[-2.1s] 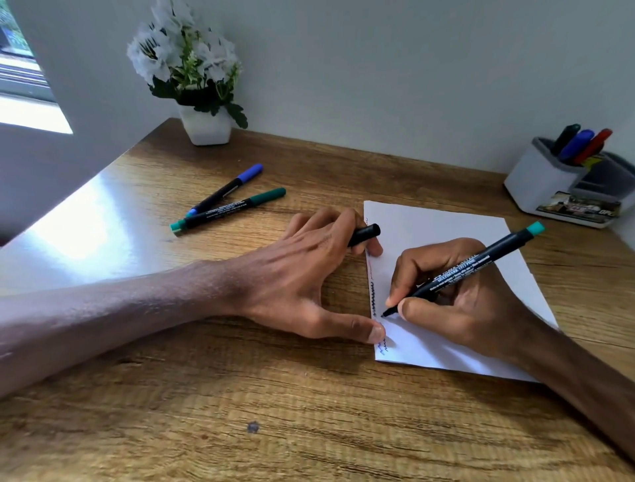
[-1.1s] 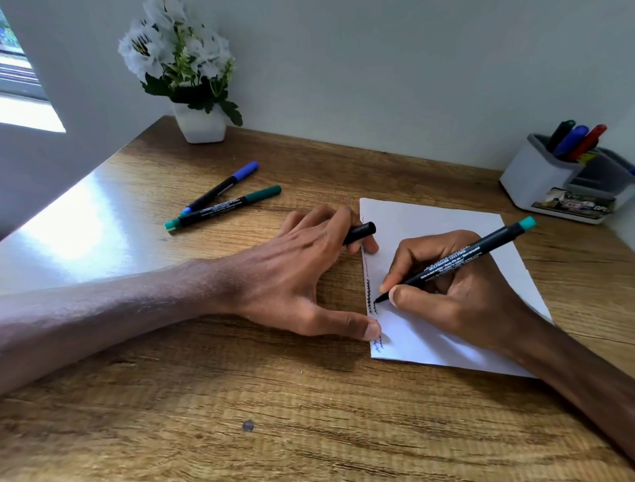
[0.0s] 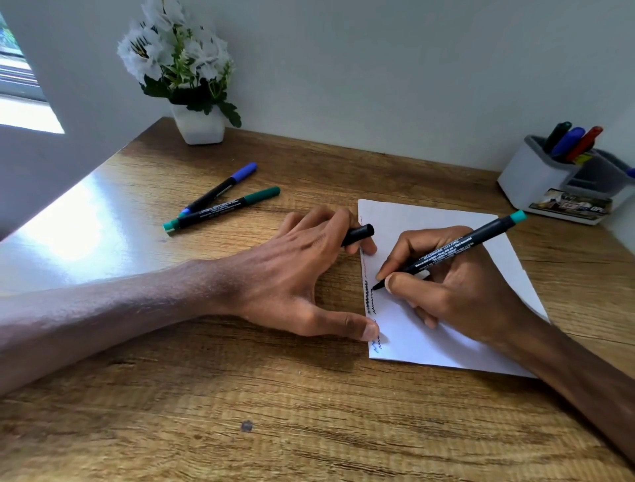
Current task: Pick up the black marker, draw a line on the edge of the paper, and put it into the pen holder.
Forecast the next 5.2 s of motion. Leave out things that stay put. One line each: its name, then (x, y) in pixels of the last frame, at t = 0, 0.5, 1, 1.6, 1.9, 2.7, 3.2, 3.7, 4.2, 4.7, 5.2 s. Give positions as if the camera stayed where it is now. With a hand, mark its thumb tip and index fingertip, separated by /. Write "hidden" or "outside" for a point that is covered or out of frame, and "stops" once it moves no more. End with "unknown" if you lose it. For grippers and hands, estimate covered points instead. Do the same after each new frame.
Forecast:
black marker: (449, 249) (449, 246) (483, 224) (494, 226) (483, 232) (459, 239) (446, 244) (451, 203) (551, 167) outside outside
black marker cap: (358, 235) (358, 235) (351, 213) (356, 222) (359, 228) (363, 236) (369, 242) (392, 225) (524, 147) outside outside
left hand: (379, 331)/(377, 243) (377, 332)/(372, 248) (371, 237)/(357, 226) (362, 228)/(372, 223) (363, 233)/(374, 216) (366, 242)/(380, 217) (360, 243)/(373, 225) (399, 234)/(398, 203) (549, 157)/(526, 151) (489, 267)/(489, 238) (483, 269)/(483, 242)
right hand: (385, 277)/(385, 283) (384, 271)/(386, 278) (407, 236)/(406, 228) (437, 218)/(416, 208) (426, 226)/(409, 219) (405, 239)/(406, 231) (384, 260)/(387, 238) (475, 195)/(473, 181) (513, 171)/(511, 159) outside outside

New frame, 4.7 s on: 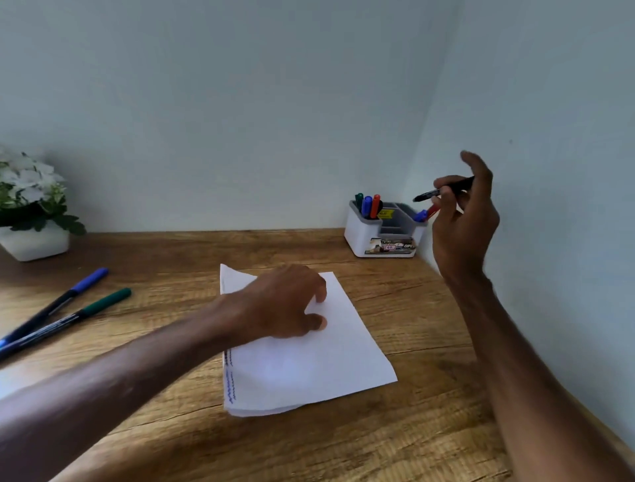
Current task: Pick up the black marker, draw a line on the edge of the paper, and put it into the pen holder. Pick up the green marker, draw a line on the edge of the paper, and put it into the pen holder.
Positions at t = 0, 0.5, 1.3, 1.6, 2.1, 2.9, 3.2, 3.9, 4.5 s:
black marker: (443, 190) (425, 207) (413, 214) stops
green marker: (62, 324) (62, 324) (62, 324) (62, 324) (62, 324) (86, 313) (137, 329) (203, 322) (220, 319)
black marker cap: (464, 184) (439, 198) (415, 211) stops
green marker cap: (105, 302) (105, 302) (105, 302) (105, 302) (105, 302) (117, 301) (180, 308) (158, 280) (164, 298)
left hand: (326, 317)/(327, 292) (324, 320)/(325, 295) (325, 319)/(326, 293) (325, 319)/(327, 294) (316, 300)/(315, 292) (111, 301)/(96, 298) (174, 312)/(175, 305) (173, 286)/(184, 291) (184, 304)/(193, 301)
right hand: (446, 185)/(469, 155) (436, 201)/(435, 192) (431, 223)/(431, 192) (419, 209)/(412, 187) (313, 241)/(295, 234) (230, 325)/(214, 333) (235, 331)/(217, 337) (219, 299)/(203, 317) (216, 313)/(202, 308)

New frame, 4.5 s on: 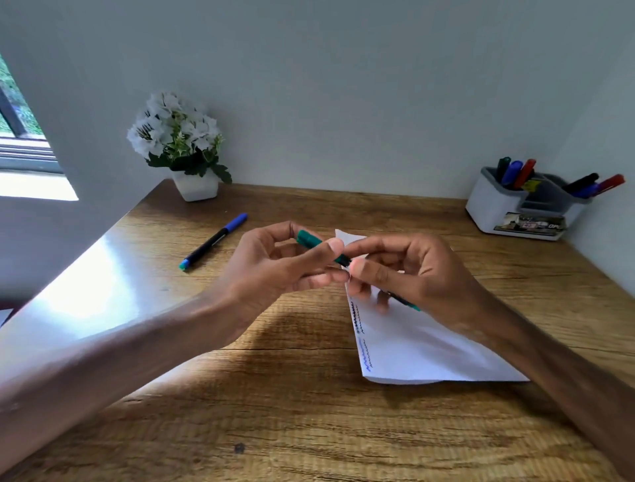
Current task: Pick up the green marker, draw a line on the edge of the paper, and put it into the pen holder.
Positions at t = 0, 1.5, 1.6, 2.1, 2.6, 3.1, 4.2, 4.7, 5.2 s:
green marker: (359, 269) (405, 242) (400, 244) (411, 260) (401, 276) (406, 275) (403, 275) stops
green marker cap: (312, 241) (317, 239) (318, 238) (333, 257) (337, 260) stops
left hand: (333, 249)/(333, 249) (330, 251)/(314, 265) (344, 275)/(321, 257) (359, 339)/(342, 268) (359, 350)/(338, 276) (358, 348)/(348, 276) (358, 347)/(342, 276) stops
right hand: (361, 262)/(342, 256) (414, 238)/(386, 236) (402, 240)/(383, 220) (378, 266)/(361, 265) (359, 295)/(350, 289) (364, 306)/(359, 306) (362, 304)/(358, 306) (361, 298)/(358, 300) (360, 294)/(357, 296)

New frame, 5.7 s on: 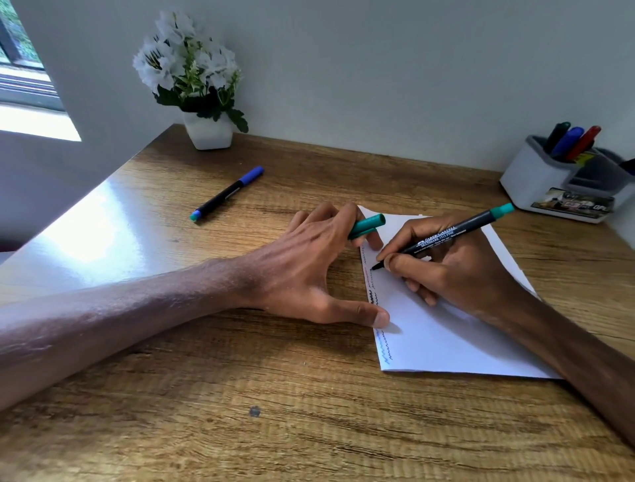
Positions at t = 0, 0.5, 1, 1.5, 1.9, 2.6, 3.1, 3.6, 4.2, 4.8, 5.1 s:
green marker: (443, 236) (462, 223) (489, 215) (480, 222) (446, 228) (442, 221) (421, 210) (467, 185) outside outside outside
green marker cap: (367, 226) (366, 218) (369, 218) (373, 225) (375, 228) (373, 220) (374, 208) (430, 183) outside outside outside
left hand: (382, 320)/(363, 241) (389, 286)/(359, 242) (358, 219)/(364, 223) (364, 224)/(371, 222) (367, 228)/(372, 230) (364, 224)/(364, 213) (365, 213)/(362, 200) (412, 201)/(399, 184) (516, 252)/(514, 234) (507, 260)/(511, 237) (505, 261)/(512, 236)
right hand: (387, 258)/(385, 262) (399, 239)/(395, 235) (430, 212)/(414, 202) (424, 223)/(408, 215) (397, 232)/(405, 225) (395, 228)/(399, 217) (424, 218)/(422, 195) (448, 192)/(442, 176) outside outside outside

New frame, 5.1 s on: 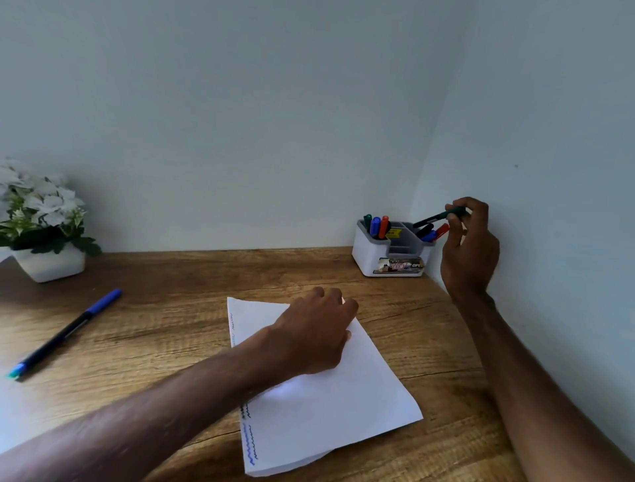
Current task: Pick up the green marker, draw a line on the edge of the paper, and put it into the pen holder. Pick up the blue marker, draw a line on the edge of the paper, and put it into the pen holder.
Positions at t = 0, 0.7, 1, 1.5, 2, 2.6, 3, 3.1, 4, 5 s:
green marker: (440, 216) (434, 228) stops
blue marker: (65, 333) (65, 333) (65, 333) (65, 333) (65, 333) (65, 333) (65, 333) (65, 333) (238, 345) (250, 339)
green marker cap: (456, 211) (440, 224) stops
blue marker cap: (104, 302) (104, 302) (104, 302) (104, 302) (104, 302) (104, 302) (104, 302) (104, 302) (204, 323) (223, 334)
left hand: (352, 328)/(355, 304) (350, 329)/(355, 302) (350, 330)/(354, 302) (350, 329)/(355, 302) (351, 327)/(353, 304) (205, 287)/(212, 285) (126, 302)/(103, 290) (117, 301)/(112, 305) (214, 324)/(217, 317) (231, 337)/(225, 336)
right hand: (456, 215)/(461, 203) (448, 229)/(445, 212) (449, 231)/(448, 209) (444, 235)/(445, 212) (366, 234)/(363, 224) (280, 301)/(270, 297) (245, 351)/(235, 343) (245, 350)/(236, 341) (258, 299)/(244, 318) (241, 341)/(234, 322)

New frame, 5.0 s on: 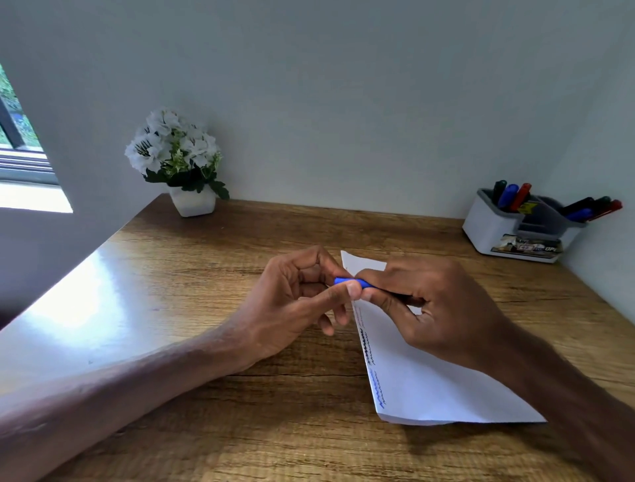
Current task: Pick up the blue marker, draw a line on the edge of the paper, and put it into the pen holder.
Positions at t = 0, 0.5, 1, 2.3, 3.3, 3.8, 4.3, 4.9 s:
blue marker: (387, 292) (385, 288) (421, 259) (427, 285) (400, 293) (397, 294) (398, 290) (398, 287)
blue marker cap: (351, 283) (349, 282) (318, 270) (316, 282) (318, 290) stops
left hand: (354, 288)/(344, 287) (353, 288)/(343, 287) (319, 251)/(320, 258) (369, 345)/(356, 284) (373, 362)/(361, 290) stops
right hand: (362, 294)/(352, 276) (363, 293)/(352, 275) (423, 246)/(398, 236) (391, 271)/(379, 263) (374, 318)/(370, 321) (368, 321)/(366, 322) (370, 312)/(368, 318) (370, 306)/(367, 309)

